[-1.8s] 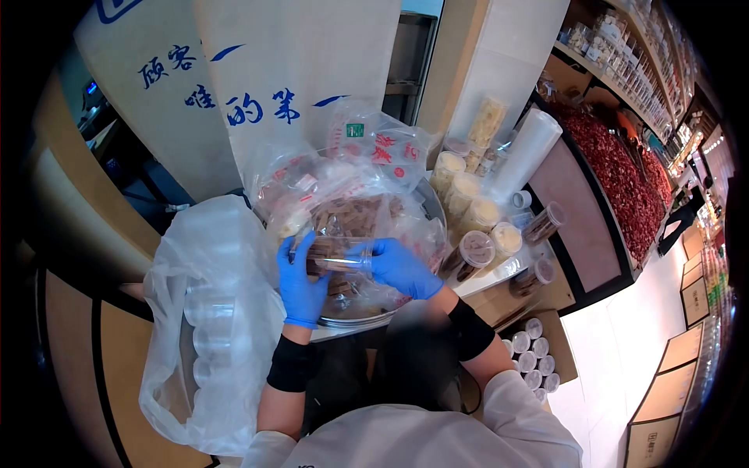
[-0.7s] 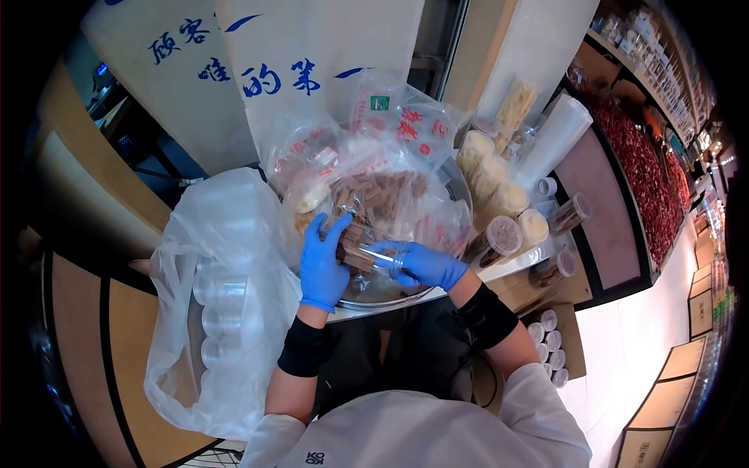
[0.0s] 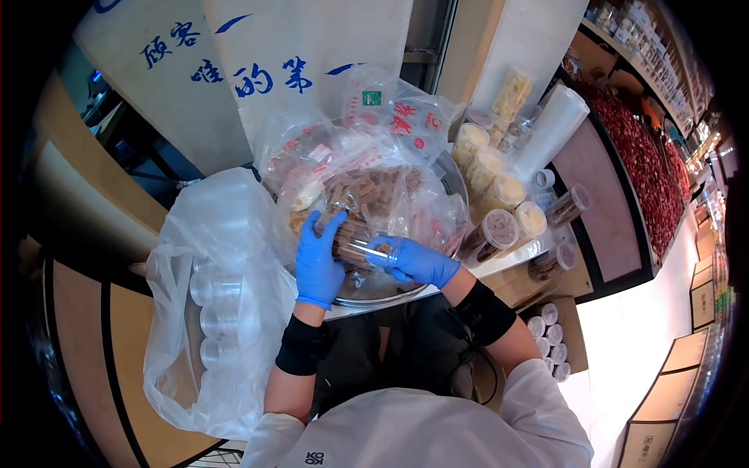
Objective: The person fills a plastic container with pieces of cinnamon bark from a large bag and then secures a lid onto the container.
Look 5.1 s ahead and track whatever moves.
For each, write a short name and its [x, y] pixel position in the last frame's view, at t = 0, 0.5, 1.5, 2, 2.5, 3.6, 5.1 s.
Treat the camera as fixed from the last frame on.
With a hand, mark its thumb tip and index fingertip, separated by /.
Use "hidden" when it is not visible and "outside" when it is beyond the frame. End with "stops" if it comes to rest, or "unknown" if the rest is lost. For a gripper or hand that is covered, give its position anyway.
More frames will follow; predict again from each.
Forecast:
clear plastic jar: [359, 245] [359, 246] [343, 234] [343, 244] [348, 237] [355, 242] [360, 242]
small bunch of cinnamon bark sticks: hidden hidden [394, 238] [390, 256] [395, 243] [396, 255] hidden
left hand: [343, 254]/[342, 211] [339, 252]/[342, 212] [333, 248]/[315, 210] [326, 248]/[313, 212] [329, 249]/[317, 212] [344, 252]/[337, 208] [344, 254]/[336, 208]
right hand: [369, 253]/[363, 253] [371, 257]/[354, 251] [375, 243]/[368, 237] [373, 269]/[356, 260] [375, 251]/[366, 244] [388, 263]/[362, 248] [380, 257]/[362, 237]

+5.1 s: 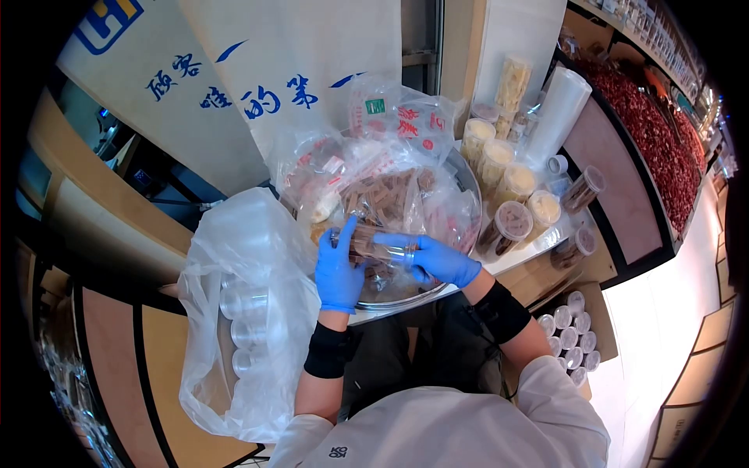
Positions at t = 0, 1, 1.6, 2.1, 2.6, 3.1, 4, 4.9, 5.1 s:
clear plastic jar: [377, 247] [364, 226] [375, 238] [363, 228] [362, 229] [370, 239] [378, 246] [379, 244] [372, 239]
small bunch of cinnamon bark sticks: hidden [415, 229] [427, 229] [422, 233] [428, 231] [423, 247] [427, 258] [430, 258] [422, 257]
left hand: [363, 259]/[351, 217] [363, 249]/[326, 215] [363, 252]/[339, 210] [361, 251]/[328, 213] [362, 255]/[325, 217] [356, 257]/[336, 217] [364, 262]/[355, 217] [361, 262]/[351, 217] [356, 258]/[341, 216]
right hand: [396, 259]/[378, 241] [421, 207]/[413, 212] [430, 200]/[420, 210] [415, 211]/[410, 219] [427, 207]/[421, 212] [415, 223]/[405, 231] [411, 239]/[387, 241] [409, 239]/[387, 237] [404, 233]/[391, 232]

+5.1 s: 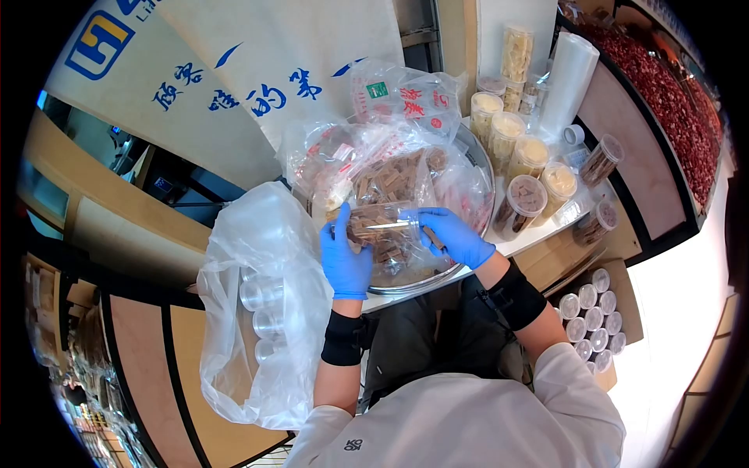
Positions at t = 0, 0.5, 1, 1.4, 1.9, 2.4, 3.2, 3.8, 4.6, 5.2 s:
clear plastic jar: [382, 223] [381, 228] [335, 206] [366, 208] [368, 217] [370, 216] [379, 220] [418, 224] [386, 212] [367, 219]
small bunch of cinnamon bark sticks: [433, 239] [414, 238] [430, 218] [427, 219] [428, 220] [438, 222] [435, 211] [438, 213] [442, 215] [442, 232]
left hand: [368, 243]/[348, 203] [367, 245]/[354, 204] [360, 227]/[324, 211] [370, 234]/[336, 210] [360, 237]/[335, 204] [367, 237]/[335, 204] [360, 235]/[342, 200] [411, 247]/[381, 195] [373, 224]/[327, 196] [351, 228]/[313, 203]
right hand: [413, 215]/[401, 214] [401, 244]/[404, 240] [427, 204]/[421, 206] [421, 210]/[417, 211] [409, 222]/[410, 222] [425, 197]/[419, 206] [431, 188]/[422, 193] [440, 189]/[425, 198] [430, 192]/[429, 188] [420, 206]/[409, 205]

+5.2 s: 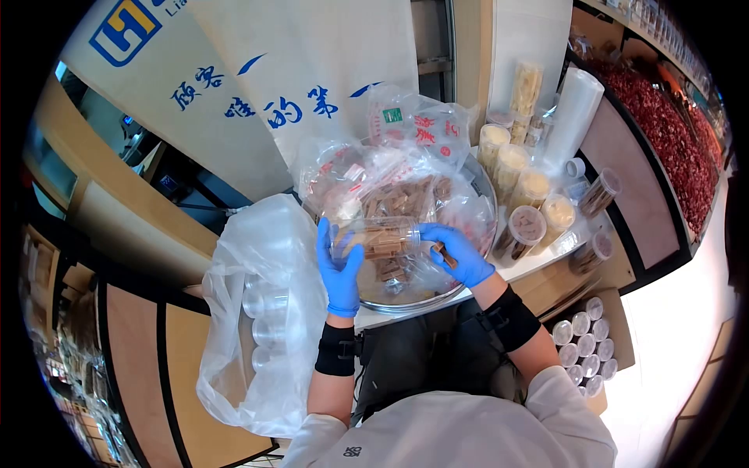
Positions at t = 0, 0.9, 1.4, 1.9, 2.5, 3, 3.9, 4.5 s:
clear plastic jar: [376, 239] [371, 238] [346, 234] [371, 226] [384, 244] [384, 246] [385, 233] [390, 231]
small bunch of cinnamon bark sticks: [446, 255] [444, 272] [441, 264] [438, 239] [431, 255] [437, 250] [449, 234] [450, 225]
left hand: [360, 246]/[325, 219] [352, 244]/[322, 220] [370, 244]/[328, 208] [353, 240]/[319, 217] [368, 249]/[342, 217] [364, 248]/[340, 218] [371, 256]/[337, 221] [389, 259]/[352, 229]
right hand: [427, 230]/[416, 228] [423, 250]/[403, 230] [429, 236]/[416, 224] [440, 212]/[426, 224] [427, 230]/[409, 223] [421, 231]/[416, 229] [450, 208]/[447, 208] [463, 207]/[452, 207]

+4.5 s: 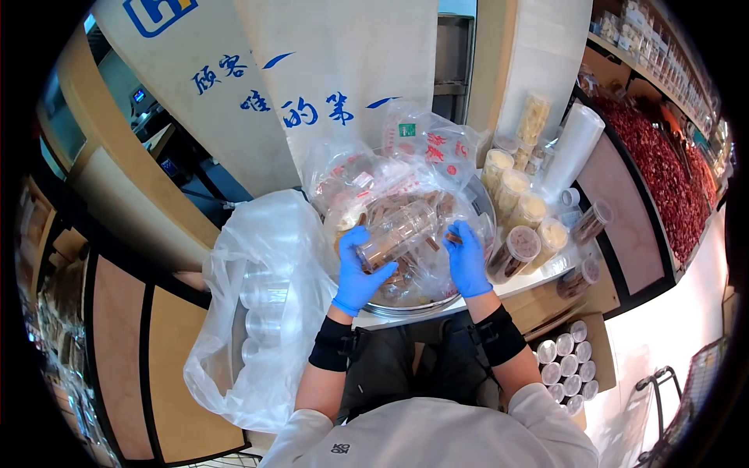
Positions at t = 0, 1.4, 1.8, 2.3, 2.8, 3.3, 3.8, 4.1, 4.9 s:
clear plastic jar: [397, 236] [384, 245] [381, 246] [385, 253] [386, 251] [368, 233] [370, 236] [368, 234] [382, 245]
small bunch of cinnamon bark sticks: [452, 238] [419, 250] [405, 255] hidden hidden hidden hidden hidden hidden
handful of cinnamon bark pieces: hidden hidden hidden hidden hidden [373, 271] [370, 271] [373, 270] [421, 243]
left hand: [393, 263]/[362, 230] [364, 274]/[350, 228] [362, 273]/[344, 226] [362, 274]/[352, 230] [363, 273]/[351, 228] [348, 262]/[336, 223] [349, 265]/[336, 224] [347, 262]/[332, 222] [355, 269]/[345, 225]
right hand: [465, 222]/[455, 221] [435, 246]/[423, 245] [424, 255]/[417, 249] [406, 274]/[393, 260] [410, 263]/[395, 257] [450, 234]/[431, 230] [373, 273]/[374, 256] [374, 275]/[372, 259] [432, 250]/[426, 230]

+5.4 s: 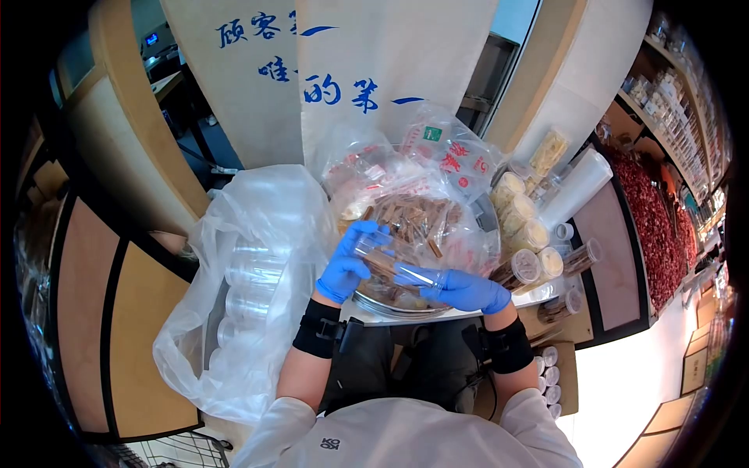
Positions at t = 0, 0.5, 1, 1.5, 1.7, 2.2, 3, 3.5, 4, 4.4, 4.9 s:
right hand: [423, 293]/[399, 279] [418, 290]/[396, 276] [417, 289]/[398, 273] [422, 288]/[405, 266] [427, 283]/[413, 261] [420, 278]/[411, 264] [414, 280]/[412, 273] [416, 288]/[406, 280] [423, 304]/[400, 283] [424, 290]/[409, 275] [417, 301]/[397, 284]

